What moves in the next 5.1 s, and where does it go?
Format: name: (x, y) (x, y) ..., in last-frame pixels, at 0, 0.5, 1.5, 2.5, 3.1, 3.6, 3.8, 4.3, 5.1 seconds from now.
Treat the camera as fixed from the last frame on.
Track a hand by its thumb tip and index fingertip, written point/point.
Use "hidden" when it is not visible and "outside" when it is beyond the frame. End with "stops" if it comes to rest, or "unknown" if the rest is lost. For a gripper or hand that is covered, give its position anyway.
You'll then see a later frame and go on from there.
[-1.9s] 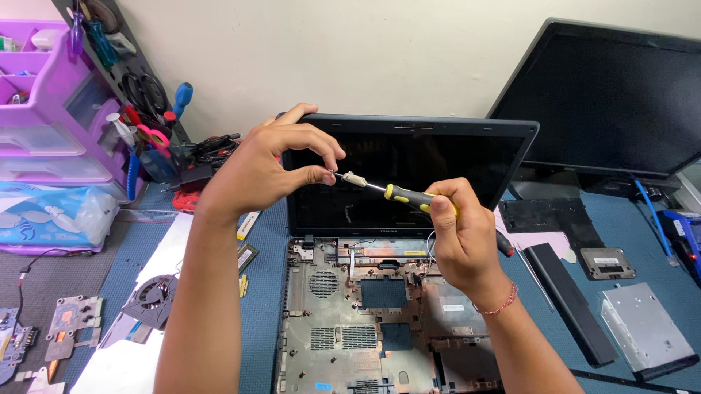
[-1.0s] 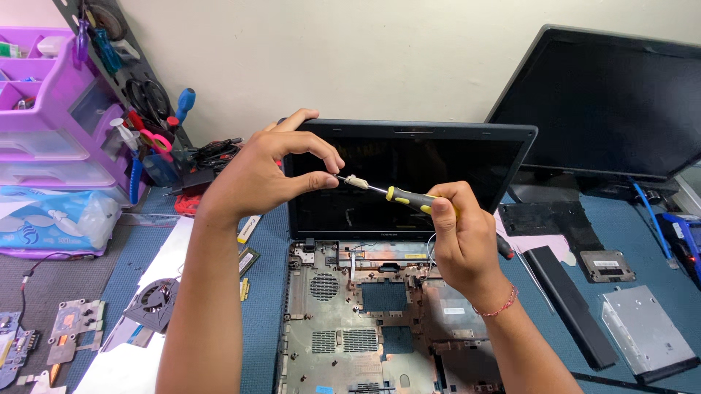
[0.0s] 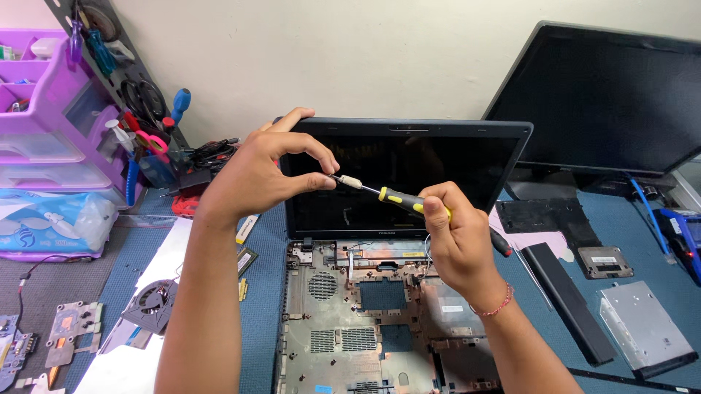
yellow and black screwdriver: (398, 198) (528, 208) (507, 234) (494, 230) (486, 228) (489, 234) (491, 237) (485, 239) (485, 235)
left hand: (335, 184)/(327, 178) (344, 170)/(353, 120) (339, 159)/(337, 125) (339, 167)/(335, 123) stops
right hand: (430, 200)/(422, 213) (537, 202)/(528, 192) (507, 232)/(506, 224) (494, 235)/(491, 232) (478, 221)/(504, 222) (488, 222)/(521, 230) (501, 235)/(516, 228) (479, 225)/(516, 244) (492, 217)/(511, 216)

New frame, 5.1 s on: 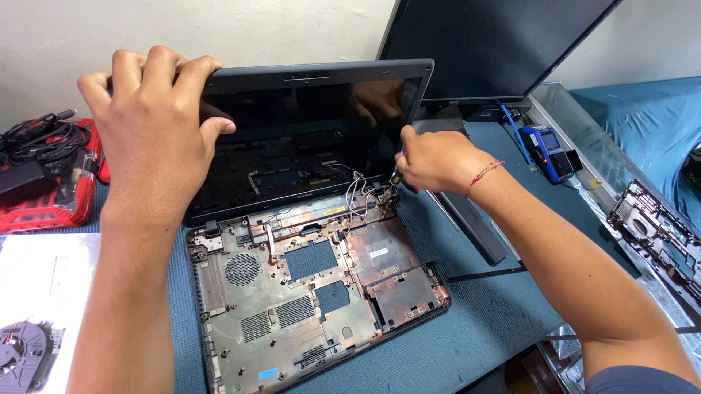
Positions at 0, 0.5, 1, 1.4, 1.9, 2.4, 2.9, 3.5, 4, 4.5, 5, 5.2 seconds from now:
yellow and black screwdriver: (398, 175) (399, 171) (403, 171) (401, 171) (396, 176) (401, 176) (399, 175) (402, 178) (402, 176) (413, 167) (311, 150) (316, 152)
left hand: (231, 127)/(211, 71) (231, 127)/(212, 71) (231, 127)/(212, 70) (231, 127)/(212, 71) (231, 127)/(212, 71) (231, 127)/(212, 71) (230, 128)/(211, 71) (229, 127)/(211, 71) (227, 126)/(210, 74) (247, 144)/(237, 74) (249, 167)/(243, 149) (250, 159)/(244, 147)
right hand: (401, 157)/(417, 153) (401, 157)/(429, 166) (407, 170)/(416, 164) (395, 160)/(422, 166) (390, 160)/(408, 157) (401, 167)/(419, 165) (394, 164)/(416, 161) (400, 168)/(422, 164) (400, 186)/(412, 169) (402, 170)/(427, 187) (332, 166)/(317, 149) (336, 163)/(321, 143)

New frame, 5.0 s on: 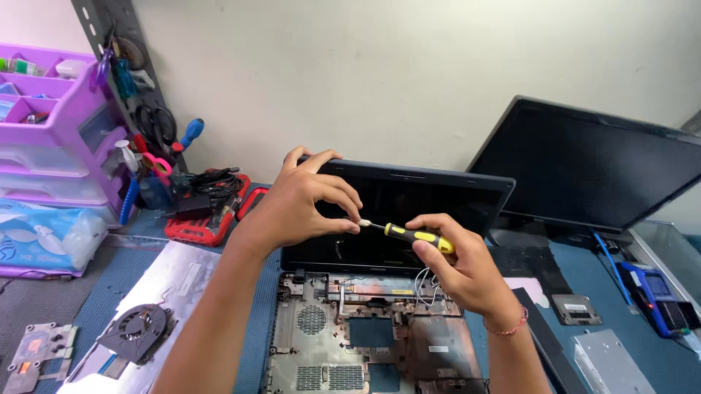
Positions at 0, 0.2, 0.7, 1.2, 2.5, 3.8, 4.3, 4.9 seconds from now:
yellow and black screwdriver: (405, 233) (408, 235) (408, 230) (415, 225) (419, 228) (501, 273) (497, 272) (493, 269)
tiny screw: hidden hidden (361, 211) (364, 197) (366, 204) (475, 284) (472, 283) hidden
left hand: (356, 235)/(357, 220) (358, 228)/(358, 219) (365, 219)/(361, 210) (364, 198)/(358, 194) (367, 208)/(363, 201) unknown
right hand: (419, 250)/(409, 233) (423, 248)/(413, 229) (430, 234)/(416, 220) (437, 234)/(424, 220) (445, 233)/(430, 224) (504, 275)/(501, 264) (497, 273)/(497, 264) (480, 262)/(484, 263)

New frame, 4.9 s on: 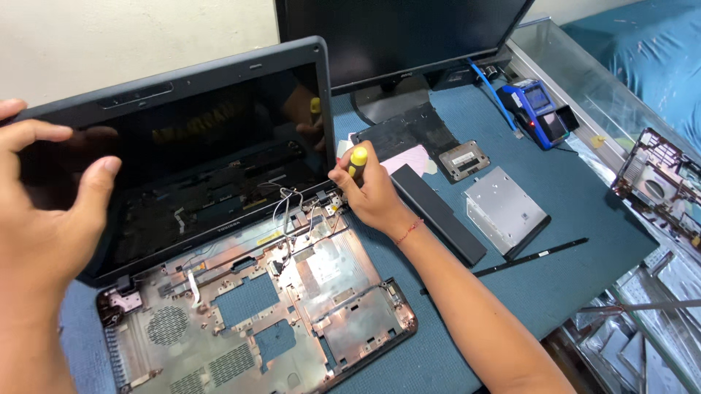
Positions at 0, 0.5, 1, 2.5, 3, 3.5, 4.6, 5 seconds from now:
left hand: (110, 164)/(65, 139) (316, 218)/(311, 177) (363, 177)/(371, 162) (367, 171)/(353, 132) (358, 162)/(357, 128) (357, 164)/(363, 135) (364, 172)/(369, 165) (354, 176)/(365, 155)
right hand: (335, 172)/(343, 168) (336, 180)/(342, 174) (347, 188)/(350, 176) (345, 191)/(353, 175) (342, 190)/(353, 171) (339, 192)/(349, 176) (341, 193)/(348, 179) (337, 192)/(353, 180)

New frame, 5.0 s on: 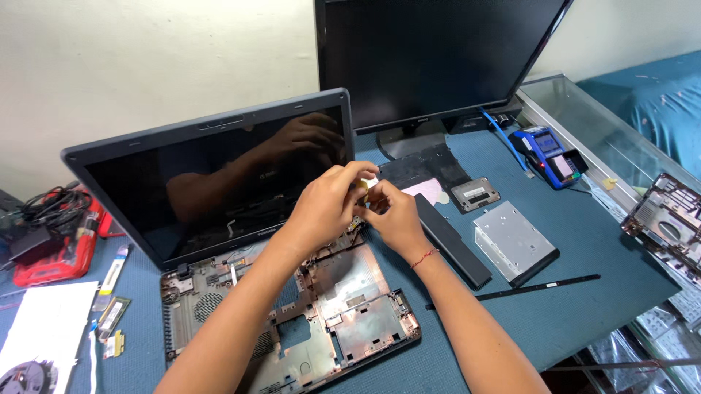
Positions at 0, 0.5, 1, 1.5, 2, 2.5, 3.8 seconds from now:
yellow and black screwdriver: (360, 192) (347, 234) (338, 240) (383, 210) (384, 218) (385, 213) (397, 256)
left hand: (364, 191)/(373, 175) (305, 245)/(308, 220) (260, 279)/(259, 269) (272, 281)/(273, 274) (261, 272)/(260, 265) (235, 262)/(235, 247) (250, 267)/(250, 262)
right hand: (354, 210)/(368, 201) (341, 232)/(350, 227) (341, 230)/(330, 229) (380, 205)/(373, 216) (391, 226)/(383, 228) (385, 223)/(375, 225) (334, 258)/(354, 270)

